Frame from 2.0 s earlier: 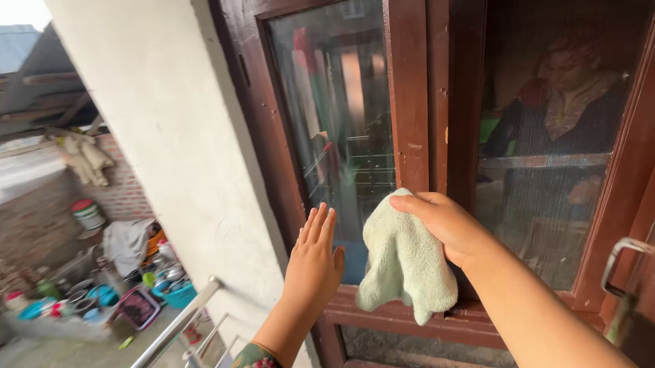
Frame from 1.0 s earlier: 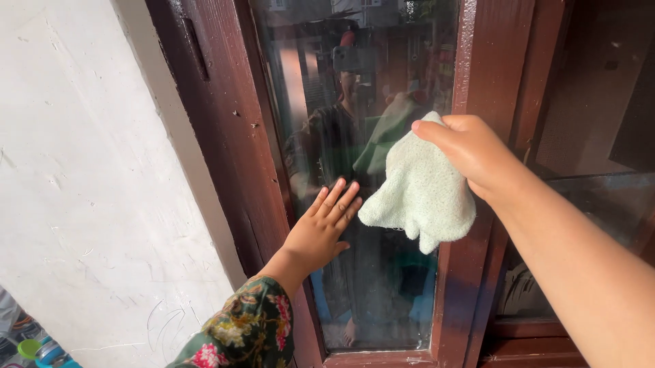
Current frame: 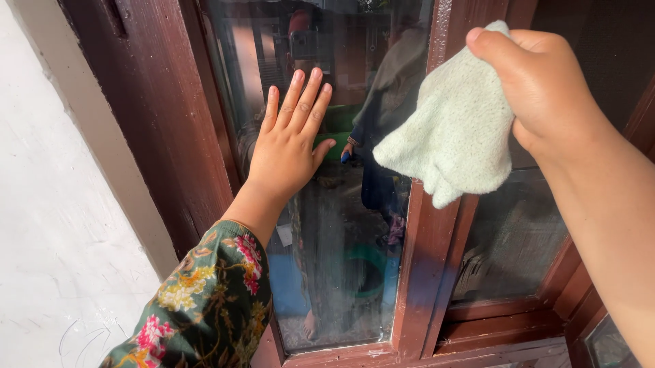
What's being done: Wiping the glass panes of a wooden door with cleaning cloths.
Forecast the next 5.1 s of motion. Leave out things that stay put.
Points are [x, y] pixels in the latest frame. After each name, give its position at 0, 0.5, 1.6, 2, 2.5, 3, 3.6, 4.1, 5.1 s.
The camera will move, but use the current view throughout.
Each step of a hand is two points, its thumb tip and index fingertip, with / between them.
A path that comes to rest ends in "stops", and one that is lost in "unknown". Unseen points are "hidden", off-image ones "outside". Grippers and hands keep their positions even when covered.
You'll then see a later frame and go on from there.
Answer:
pale green cleaning cloth: [457, 123] [435, 20] [271, 98] [372, 53] [265, 62] [328, 146] [300, 207] [429, 367] outside
left hand: [335, 142]/[327, 83] [241, 135]/[229, 84] [222, 165]/[215, 119] [223, 171]/[183, 117] [221, 171]/[183, 121] [222, 171]/[183, 122] [231, 166]/[193, 122] [393, 231]/[408, 198] outside
right hand: [477, 39]/[466, 66] outside [236, 123]/[219, 85] [329, 59]/[331, 10] [222, 74]/[208, 24] [299, 170]/[283, 141] [281, 227]/[262, 212] [407, 343]/[386, 336] outside

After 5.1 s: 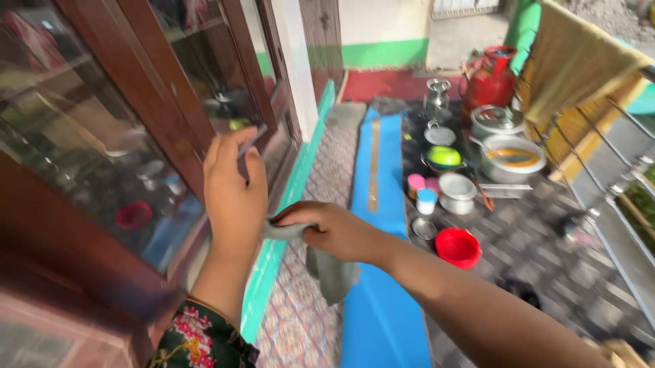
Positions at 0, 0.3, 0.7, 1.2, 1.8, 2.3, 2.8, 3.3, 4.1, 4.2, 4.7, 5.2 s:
pale green cleaning cloth: [322, 258] [339, 148] [319, 77] [254, 20] outside outside outside outside outside outside outside outside
left hand: [251, 147]/[252, 126] [248, 82]/[248, 71] [217, 51]/[226, 54] [191, 8]/outside outside outside outside outside outside outside outside outside
right hand: [309, 234]/[277, 222] [328, 131]/[313, 118] [309, 65]/[298, 56] outside outside outside outside outside outside outside outside outside

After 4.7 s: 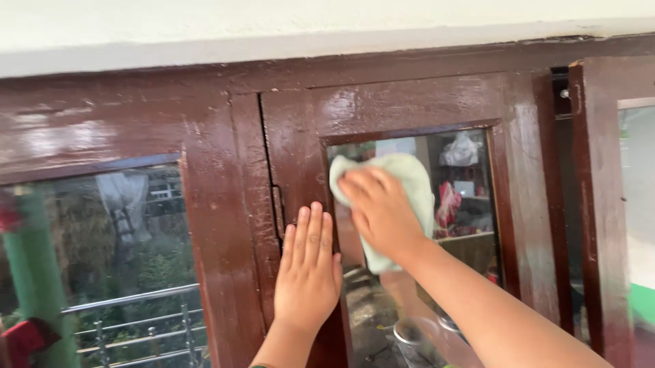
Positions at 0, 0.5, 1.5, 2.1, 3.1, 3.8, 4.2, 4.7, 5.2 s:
pale green cleaning cloth: [386, 204] [329, 213] [326, 204] [335, 228] [324, 205] [314, 172] [330, 200] [319, 170] [479, 124]
left hand: [336, 256]/[324, 215] [293, 263]/[263, 226] [277, 251]/[264, 210] [297, 255]/[266, 212] [298, 251]/[266, 208] [255, 200]/[240, 165] [255, 201]/[238, 164] [257, 202]/[239, 166] [342, 195]/[301, 145]
right hand: [357, 214]/[340, 189] [297, 214]/[286, 177] [299, 193]/[285, 163] [305, 209]/[290, 185] [293, 190]/[276, 170] [280, 166]/[266, 141] [296, 201]/[283, 173] [287, 161]/[271, 136] [452, 90]/[449, 70]

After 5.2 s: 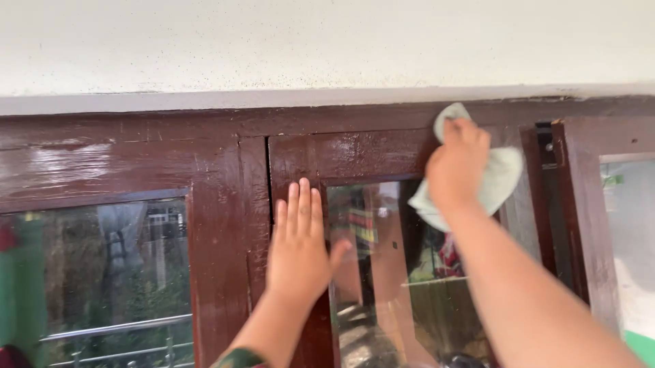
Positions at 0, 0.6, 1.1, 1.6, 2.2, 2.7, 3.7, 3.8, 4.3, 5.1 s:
pale green cleaning cloth: [466, 174] [438, 185] [426, 181] [479, 156] [487, 154] [363, 154] [466, 115] [411, 117] [439, 127] [224, 106]
left hand: [337, 233]/[302, 184] [332, 228]/[311, 185] [332, 229]/[312, 185] [329, 229]/[307, 186] [335, 233]/[313, 185] [333, 231]/[310, 188] [337, 231]/[314, 190] stops
right hand: [442, 142]/[439, 124] [407, 162]/[403, 146] [404, 155]/[399, 140] [452, 136]/[444, 111] [455, 129]/[441, 106] [343, 143]/[317, 131] [440, 94]/[427, 73] [384, 101]/[368, 79] [416, 124]/[397, 111] [168, 79]/[152, 73]

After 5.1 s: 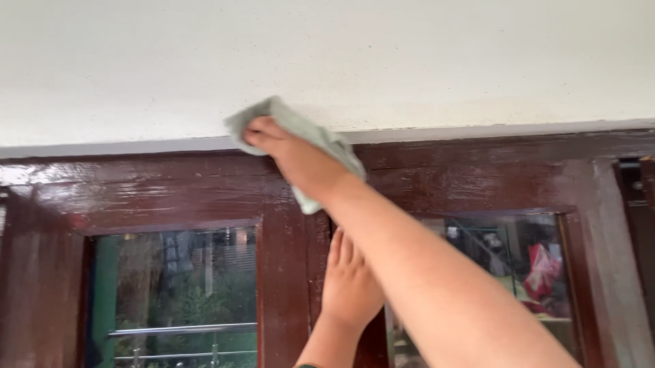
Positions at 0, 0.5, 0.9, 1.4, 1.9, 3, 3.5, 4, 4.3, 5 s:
pale green cleaning cloth: [299, 151] [405, 153] [366, 150] [544, 188] [386, 189] [488, 192] [448, 193] [569, 194] [566, 192] [542, 201]
left hand: [390, 266]/[373, 224] [387, 268]/[368, 224] [387, 267]/[366, 222] [388, 266]/[368, 222] [389, 265]/[366, 224] [382, 265]/[361, 220] [379, 263]/[357, 219] [377, 262]/[356, 221] [377, 261]/[358, 220] [369, 261]/[350, 223]
right hand: [258, 132]/[242, 125] [373, 141]/[356, 129] [331, 130]/[309, 123] [517, 156]/[529, 141] [362, 174]/[345, 155] [465, 167]/[464, 141] [416, 177]/[426, 147] [540, 166]/[542, 140] [537, 167]/[530, 145] [522, 165]/[509, 156]

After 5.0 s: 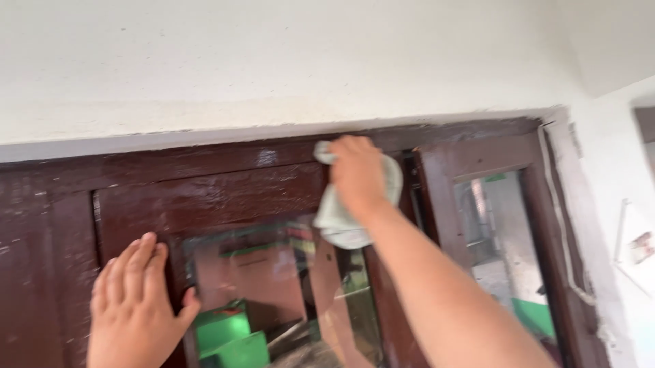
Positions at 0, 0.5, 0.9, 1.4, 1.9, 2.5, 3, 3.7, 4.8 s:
pale green cleaning cloth: [356, 194] [305, 198] [345, 201] [408, 332] [370, 191] [194, 233] [192, 259] [214, 243] [225, 304]
left hand: [188, 287]/[156, 247] [188, 286]/[156, 245] [186, 288]/[156, 244] [191, 282]/[160, 244] [198, 280]/[157, 245] [183, 286]/[146, 252] [208, 253]/[171, 213] [230, 227]/[197, 180] [264, 266]/[224, 245]
right hand: [337, 162]/[326, 154] [272, 168]/[265, 155] [326, 174]/[318, 155] [391, 313]/[378, 287] [356, 169]/[350, 144] [164, 224]/[146, 191] [150, 267]/[134, 219] [376, 194]/[375, 173] [379, 204]/[374, 187]

